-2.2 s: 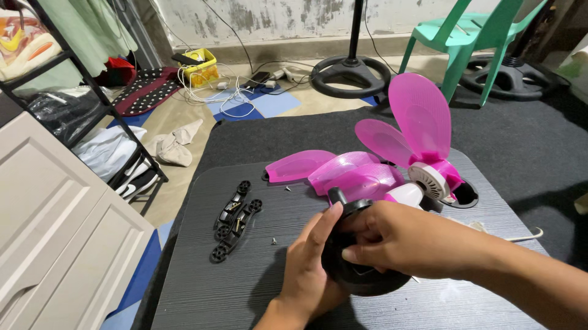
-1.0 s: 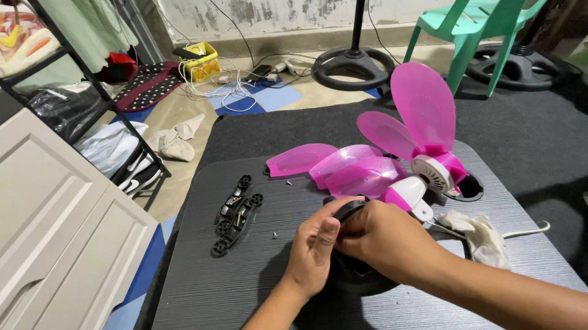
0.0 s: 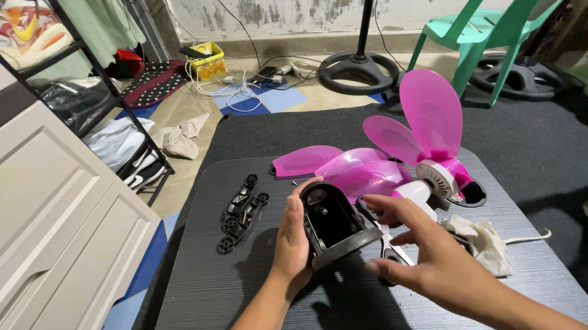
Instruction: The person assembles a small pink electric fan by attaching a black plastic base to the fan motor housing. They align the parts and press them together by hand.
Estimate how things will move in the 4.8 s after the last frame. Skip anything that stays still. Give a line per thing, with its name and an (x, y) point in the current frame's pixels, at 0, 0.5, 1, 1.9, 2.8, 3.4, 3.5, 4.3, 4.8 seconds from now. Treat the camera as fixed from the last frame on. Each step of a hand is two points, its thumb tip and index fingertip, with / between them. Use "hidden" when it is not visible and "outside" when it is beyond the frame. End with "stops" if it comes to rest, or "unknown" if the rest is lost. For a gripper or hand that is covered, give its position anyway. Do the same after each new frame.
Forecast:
black plastic clip base: (336, 227) (375, 260) (375, 262) (407, 209) (539, 293) (562, 290) (560, 290) (437, 241) (368, 261)
left hand: (289, 198)/(323, 184) (332, 214)/(346, 207) (329, 213)/(348, 211) (310, 203)/(325, 193) (489, 233)/(513, 257) (580, 298)/(533, 260) (570, 298)/(528, 263) (418, 258)/(407, 226) (352, 264)/(361, 249)
right hand: (369, 268)/(363, 201) (395, 309)/(366, 222) (395, 301)/(361, 228) (420, 245)/(405, 158) (555, 323)/(576, 302) outside outside (477, 264)/(471, 250) (396, 279)/(386, 266)

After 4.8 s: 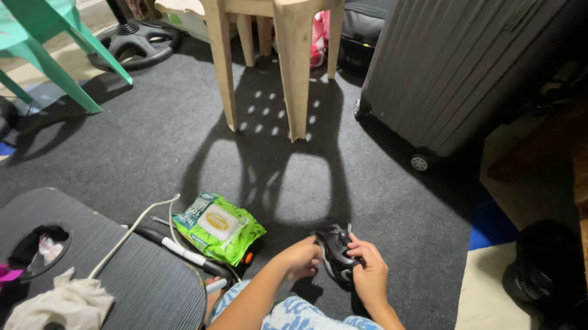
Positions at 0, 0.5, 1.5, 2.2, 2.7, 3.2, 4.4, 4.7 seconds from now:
black plastic clip base: (336, 252) (371, 276) hidden hidden hidden hidden hidden hidden
pink and white fan motor with two blades: (6, 275) (6, 275) (6, 275) (6, 275) (6, 275) (6, 275) (6, 275) (376, 171)
left hand: (324, 256)/(330, 243) (321, 247)/(328, 223) (232, 199)/(236, 195) (216, 214)/(222, 210) (203, 214)/(209, 209) (203, 214)/(209, 210) (225, 200)/(226, 190) (282, 192)/(286, 180)
right hand: (359, 262)/(350, 253) (379, 235)/(378, 229) (325, 227)/(318, 223) (281, 208)/(278, 202) (265, 204)/(262, 200) (264, 207)/(261, 203) (394, 170)/(407, 150) (374, 184)/(382, 161)

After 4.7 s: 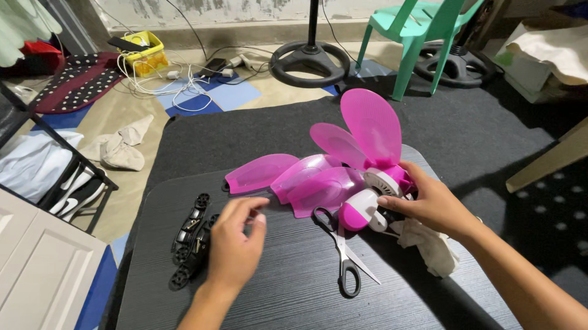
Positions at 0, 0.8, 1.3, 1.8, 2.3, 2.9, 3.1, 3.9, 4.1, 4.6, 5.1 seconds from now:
pink and white fan motor with two blades: (384, 183) (394, 183) (375, 198) (419, 181) (390, 209) (372, 213) (372, 211) (366, 208) stops
curved black plastic arm half: (190, 225) (190, 225) (190, 225) (190, 225) (190, 225) (190, 225) (187, 232) (197, 228) (199, 224) (213, 216) (256, 253)
black-handled scissors: (342, 248) (322, 270) (307, 281) stops
metal bolt with nut: (192, 225) (192, 225) (192, 225) (192, 225) (192, 225) hidden hidden (194, 229) (196, 227) (223, 241) (251, 256)
left hand: (260, 216)/(266, 200) (339, 317)/(337, 272) (346, 260)/(343, 227) (335, 246)/(343, 241) (316, 252)/(321, 243) (184, 232)/(184, 224) (192, 237)/(183, 234) (179, 237)/(178, 235) (172, 230)/(172, 226) (185, 227)/(189, 224) (230, 253)/(233, 255)
right hand: (380, 202)/(392, 169) (402, 180)/(391, 171) (386, 196)/(373, 183) (428, 181)/(419, 168) (393, 212)/(395, 197) (375, 226)/(387, 202) (380, 222)/(394, 195) (398, 219)/(412, 196) (396, 221)/(410, 196) (399, 227)/(413, 205) (394, 234)/(401, 212)

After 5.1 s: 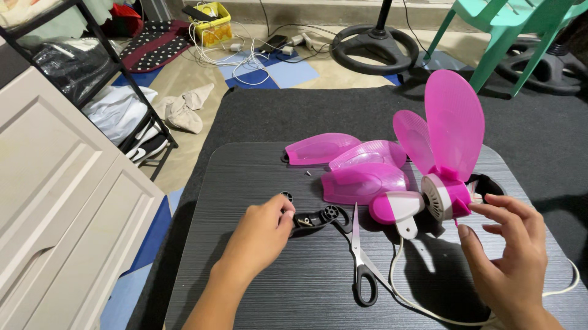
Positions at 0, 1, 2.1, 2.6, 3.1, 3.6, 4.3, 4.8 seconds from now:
curved black plastic arm half: (307, 221) (296, 231) (307, 236) (332, 197) (303, 239) (303, 239) (305, 236) (313, 243)
curved black plastic arm half: (286, 199) (286, 199) (286, 199) (286, 199) (286, 199) (286, 199) (239, 193) (275, 228)
metal bolt with nut: (306, 222) (301, 227) hidden hidden hidden hidden hidden (251, 188)
left hand: (289, 214)/(290, 216) (262, 206)/(258, 198) (311, 209)/(339, 221) (291, 207)/(304, 209) (248, 193)/(265, 188) (251, 191)/(250, 187) (253, 194)/(255, 192) (288, 211)/(301, 221)
right hand: (461, 228)/(474, 208) (323, 245)/(312, 235) (329, 231)/(314, 221) (349, 195)/(343, 192) (334, 245)/(320, 239) (334, 247)/(324, 235) (334, 251)/(326, 237) (330, 242)/(335, 190)

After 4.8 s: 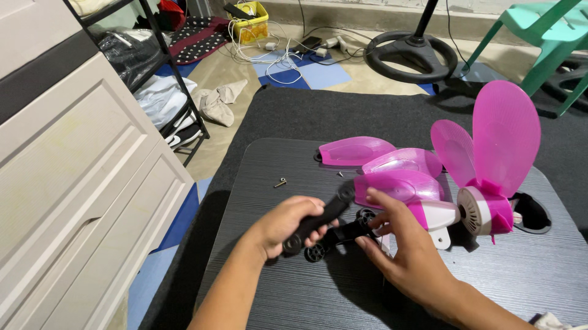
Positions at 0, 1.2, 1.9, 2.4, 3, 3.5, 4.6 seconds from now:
pink and white fan motor with two blades: (476, 211) (476, 211) (476, 211) (476, 211) (476, 211) (476, 211) (496, 206)
curved black plastic arm half: (340, 236) (340, 236) (340, 236) (356, 240) (391, 235) (392, 245) (426, 261)
curved black plastic arm half: (319, 220) (364, 211) (359, 218) (445, 219) (444, 272) (420, 253) (487, 265)
left hand: (320, 209)/(331, 220) (288, 207)/(300, 200) (324, 198)/(325, 192) (366, 249)/(351, 237) (387, 239)/(404, 229) (386, 247)/(407, 243) (438, 244)/(452, 252)
right hand: (361, 243)/(369, 192) (388, 224)/(391, 205) (390, 224)/(387, 210) (478, 222)/(473, 202) (476, 257)/(464, 243) (446, 248)/(446, 234) (501, 243)/(482, 231)

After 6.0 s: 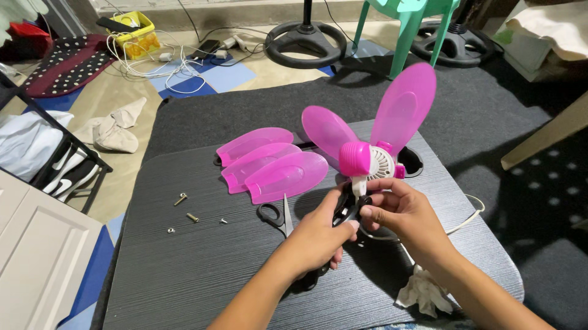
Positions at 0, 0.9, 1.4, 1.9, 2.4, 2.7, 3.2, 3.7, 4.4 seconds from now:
pink and white fan motor with two blades: (377, 165) (376, 180) (381, 187) (387, 189) stops
curved black plastic arm half: (336, 220) (328, 211) (321, 208) (311, 212) (308, 195) (317, 197) (316, 191) (319, 198) (320, 199)
curved black plastic arm half: (349, 215) (337, 215) (328, 214) (318, 213) (316, 196) (329, 199) (331, 191) stops
left hand: (352, 227)/(346, 188) (336, 187)/(350, 200) (336, 200)/(350, 191) (324, 197)/(340, 197) (303, 177)/(330, 177) (313, 180)/(331, 181) (314, 179)/(327, 176) (323, 190)/(324, 177) (322, 189)/(328, 180)
right hand: (367, 210)/(365, 191) (376, 187)/(372, 147) (371, 190)/(377, 143) (383, 194)/(384, 135) (415, 198)/(416, 130) (414, 186)/(411, 159) (345, 226)/(344, 220) (340, 233)/(345, 225) (342, 237)/(344, 230)

